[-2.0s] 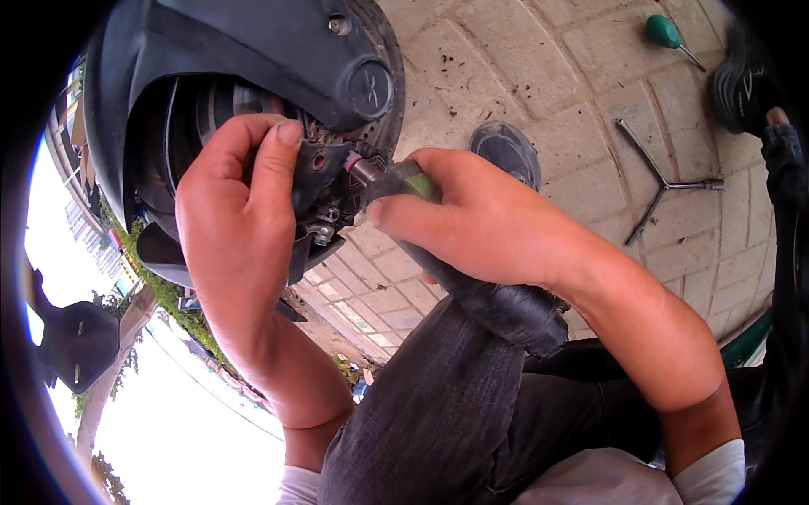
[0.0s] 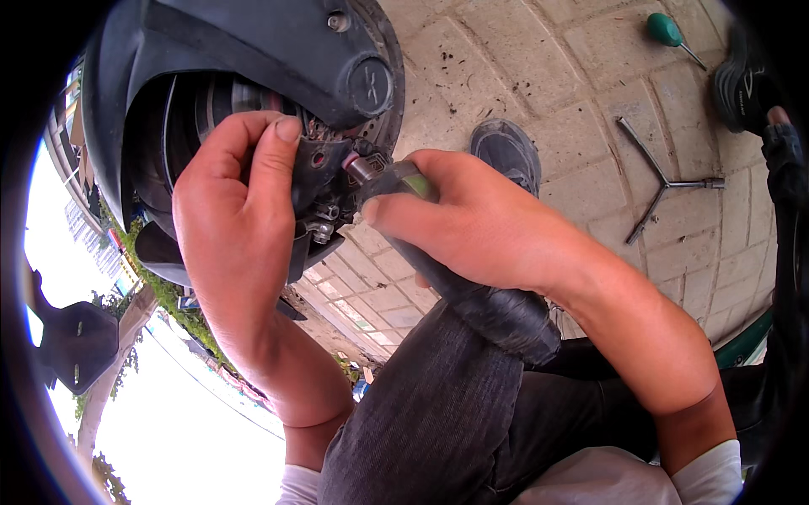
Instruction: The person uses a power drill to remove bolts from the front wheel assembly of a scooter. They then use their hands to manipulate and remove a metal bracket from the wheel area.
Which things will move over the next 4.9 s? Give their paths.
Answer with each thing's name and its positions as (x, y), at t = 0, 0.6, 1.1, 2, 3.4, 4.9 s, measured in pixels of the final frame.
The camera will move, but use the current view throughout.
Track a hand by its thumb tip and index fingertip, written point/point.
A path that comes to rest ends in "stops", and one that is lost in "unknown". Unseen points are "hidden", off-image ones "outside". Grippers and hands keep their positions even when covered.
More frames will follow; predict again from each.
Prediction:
black and green cordless power drill: (453, 279) (450, 287) (449, 284) (454, 277) (443, 296) (455, 283)
right hand: (381, 210)/(398, 216) (368, 223)/(389, 224) (380, 214)/(396, 223) (376, 210)/(395, 212) (367, 229)/(384, 235) (390, 210)/(405, 221)

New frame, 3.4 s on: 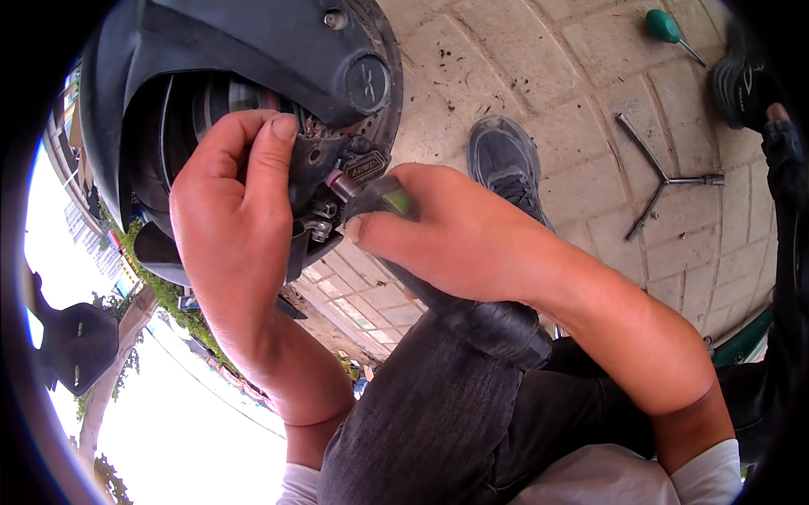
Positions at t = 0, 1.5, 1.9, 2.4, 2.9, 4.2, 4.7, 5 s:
black and green cordless power drill: (441, 294) (454, 281) (455, 280) (450, 290) (445, 293) (444, 296) stops
right hand: (365, 228)/(382, 233) (388, 208)/(403, 218) (383, 210)/(401, 218) (374, 218)/(393, 222) (370, 220)/(393, 222) (366, 224)/(383, 224) (366, 227)/(380, 229) (362, 232)/(382, 233)

